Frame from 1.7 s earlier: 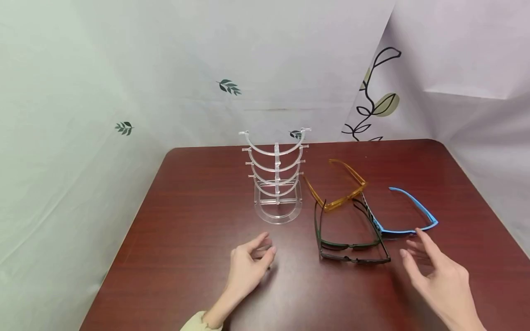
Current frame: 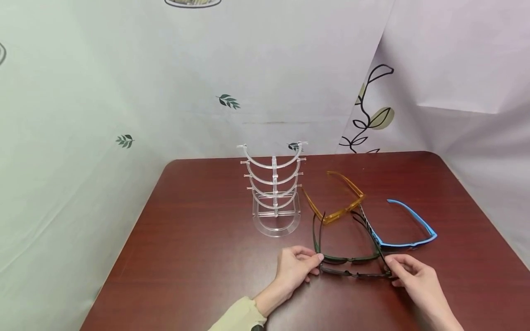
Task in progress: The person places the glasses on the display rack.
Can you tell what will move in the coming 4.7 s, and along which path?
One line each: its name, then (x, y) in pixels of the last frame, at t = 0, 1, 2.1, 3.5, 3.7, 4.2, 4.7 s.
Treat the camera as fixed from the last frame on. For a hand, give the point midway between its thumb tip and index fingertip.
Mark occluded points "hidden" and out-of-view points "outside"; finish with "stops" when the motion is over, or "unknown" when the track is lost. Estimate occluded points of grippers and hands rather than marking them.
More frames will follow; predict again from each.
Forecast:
black sunglasses: (354, 274) (351, 276) (336, 277) (297, 265) (294, 262) (288, 253) (285, 245)
left hand: (319, 260) (318, 261) (300, 264) (261, 258) (259, 255) (254, 245) (251, 240)
right hand: (386, 262) (383, 266) (370, 261) (327, 247) (325, 243) (318, 236) (313, 231)

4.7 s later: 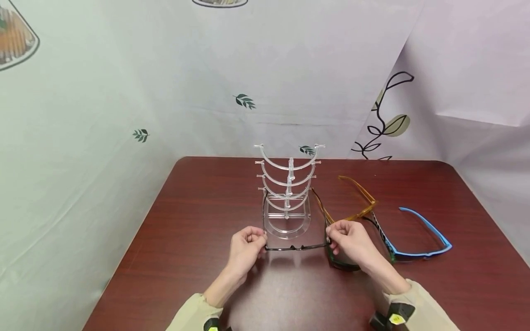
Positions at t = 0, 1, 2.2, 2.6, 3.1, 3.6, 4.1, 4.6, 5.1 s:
black sunglasses: (297, 247) (293, 234) (289, 223) (289, 220) (288, 216) stops
left hand: (262, 240) (259, 224) (257, 214) (257, 211) (256, 206) stops
right hand: (325, 234) (320, 220) (315, 211) (314, 208) (313, 204) stops

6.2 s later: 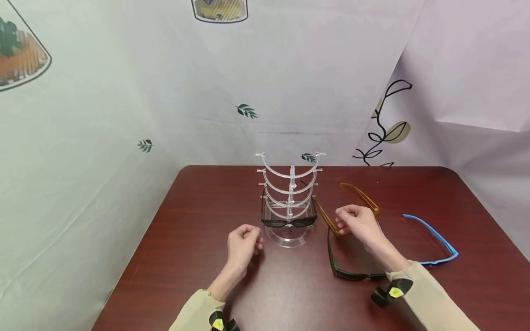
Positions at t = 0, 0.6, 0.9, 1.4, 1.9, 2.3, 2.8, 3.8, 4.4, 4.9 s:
left hand: (256, 234) (292, 253) (315, 250) (341, 246) (354, 245) (365, 244) (379, 246) (389, 251) (394, 254) (395, 256)
right hand: (335, 213) (376, 224) (397, 229) (430, 236) (452, 236) (468, 240) (462, 241) (457, 244) stops

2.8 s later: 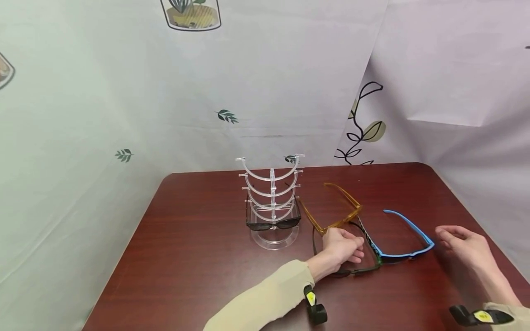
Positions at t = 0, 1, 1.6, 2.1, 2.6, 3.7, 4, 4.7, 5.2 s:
left hand: (360, 243) (371, 246) (375, 250) (376, 251) (376, 251) (376, 251) (376, 250) (375, 246) (367, 241)

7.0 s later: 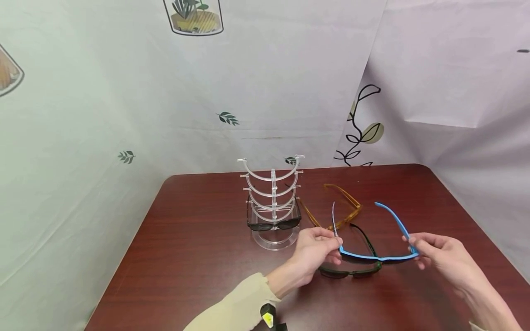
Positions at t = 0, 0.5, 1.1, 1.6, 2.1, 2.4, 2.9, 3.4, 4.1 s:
blue-framed sunglasses: (380, 259) (368, 260) (343, 258) (330, 261) (315, 264) (307, 262) (293, 253) (286, 245) (281, 233)
left hand: (339, 243) (327, 243) (303, 244) (289, 248) (275, 253) (266, 251) (255, 241) (251, 235) (247, 222)
right hand: (407, 244) (396, 243) (369, 239) (355, 237) (340, 241) (331, 238) (319, 232) (313, 224) (307, 214)

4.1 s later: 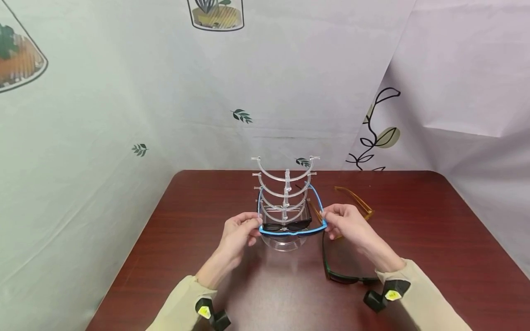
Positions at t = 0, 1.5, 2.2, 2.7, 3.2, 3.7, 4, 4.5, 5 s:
blue-framed sunglasses: (292, 234) (285, 214) stops
left hand: (258, 222) (254, 203) (254, 201) (253, 202) (253, 202) (253, 202) (241, 201) (263, 242) (298, 255)
right hand: (319, 216) (310, 200) (309, 199) (308, 200) (308, 201) (310, 201) (319, 199) (356, 213) (394, 237)

